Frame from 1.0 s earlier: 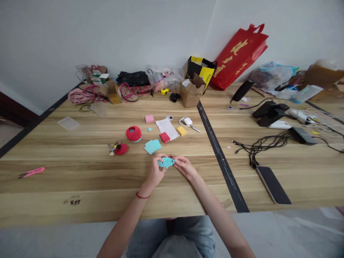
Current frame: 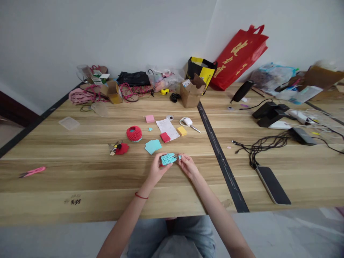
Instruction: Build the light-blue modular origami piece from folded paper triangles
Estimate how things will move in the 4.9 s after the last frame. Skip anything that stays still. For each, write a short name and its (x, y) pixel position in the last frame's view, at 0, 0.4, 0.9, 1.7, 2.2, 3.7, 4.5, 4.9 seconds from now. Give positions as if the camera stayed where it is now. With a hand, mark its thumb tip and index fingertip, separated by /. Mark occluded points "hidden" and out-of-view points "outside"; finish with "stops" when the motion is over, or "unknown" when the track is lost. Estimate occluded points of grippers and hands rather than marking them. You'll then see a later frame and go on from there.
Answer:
right hand: (182, 157)/(180, 157) (179, 158)/(179, 159) (179, 158)/(177, 158) (179, 158)/(177, 159) (178, 158)/(177, 159) (177, 159)/(178, 162) (175, 161)/(177, 163) (175, 161)/(177, 163)

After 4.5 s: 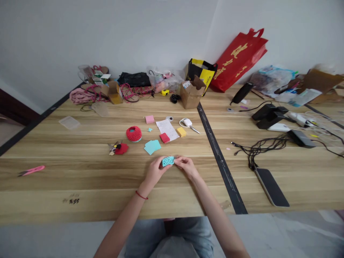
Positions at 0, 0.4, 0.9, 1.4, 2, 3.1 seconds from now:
left hand: (170, 165)/(169, 159) (171, 165)/(169, 158) (170, 166)/(168, 159) (169, 163)/(167, 158) (170, 165)/(168, 158) (165, 157)/(167, 161)

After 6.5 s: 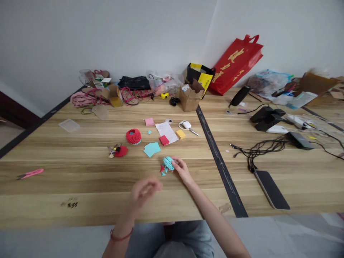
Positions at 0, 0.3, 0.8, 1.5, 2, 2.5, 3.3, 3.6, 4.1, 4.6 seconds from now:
light-blue modular origami piece: (169, 163) (168, 165) (169, 164) (170, 162) (174, 159) (175, 159) (171, 166) (170, 163) (171, 161) (174, 161)
right hand: (172, 162)/(169, 159) (171, 163)/(169, 160) (170, 165)/(169, 162) (174, 160)/(170, 158) (178, 157)/(173, 159) (178, 156)/(172, 159) (174, 159)/(167, 168) (171, 163)/(167, 161) (174, 161)/(169, 163) (177, 162)/(171, 160)

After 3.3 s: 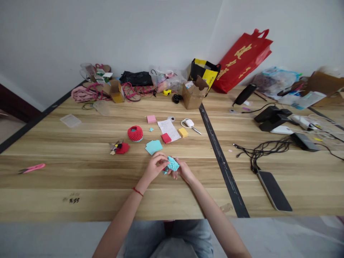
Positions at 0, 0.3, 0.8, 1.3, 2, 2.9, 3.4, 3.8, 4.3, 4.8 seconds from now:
light-blue modular origami piece: (173, 164) (171, 161) (173, 159) (176, 159) (180, 158) (178, 158) (170, 163) stops
left hand: (169, 161)/(168, 162) (168, 160)/(166, 162) (161, 154)/(161, 157) (163, 154)/(163, 159) (162, 153)/(162, 158) (160, 152)/(161, 158) (161, 153)/(162, 156) (164, 156)/(164, 158) stops
right hand: (176, 157)/(169, 166) (173, 162)/(169, 159) (176, 159)/(170, 161) (179, 160)/(173, 158) (183, 161)/(178, 155) (181, 161)/(176, 158) (173, 166)/(171, 160) stops

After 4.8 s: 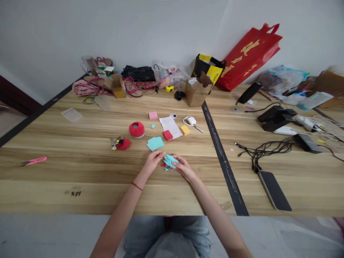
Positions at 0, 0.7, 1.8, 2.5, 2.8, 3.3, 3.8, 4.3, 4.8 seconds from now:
light-blue folded paper triangle: hidden hidden hidden hidden hidden hidden (155, 149) (164, 153) (164, 154)
left hand: (166, 153)/(166, 156) (167, 155)/(166, 158) (168, 155)/(161, 160) (161, 150)/(165, 153) (167, 155)/(166, 156) (167, 155)/(165, 157) (154, 147)/(154, 150) (164, 152)/(163, 154) (164, 153)/(165, 154)
right hand: (173, 164)/(172, 158) (171, 163)/(172, 157) (170, 165)/(170, 157) (175, 159)/(171, 155) (174, 160)/(171, 157) (174, 161)/(171, 157) (177, 158)/(173, 156) (174, 161)/(170, 158) (172, 163)/(170, 157)

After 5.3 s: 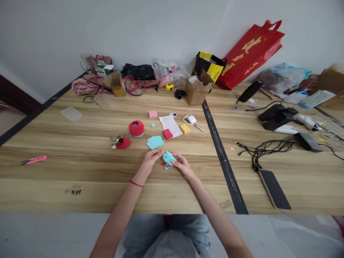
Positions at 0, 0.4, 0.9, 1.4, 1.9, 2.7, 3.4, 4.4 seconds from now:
light-blue modular origami piece: (168, 158) (169, 158) (168, 158) (168, 159) (173, 155) (174, 153) stops
left hand: (164, 152)/(165, 153) (165, 152)/(163, 155) (165, 152)/(163, 154) (164, 151)/(162, 153) (160, 148)/(158, 154) (162, 148)/(160, 153) stops
right hand: (171, 162)/(170, 156) (171, 162)/(170, 155) (171, 162)/(170, 156) (171, 162)/(169, 157) (174, 160)/(173, 152) (177, 158)/(174, 152) (179, 154)/(174, 152) (177, 157)/(174, 151)

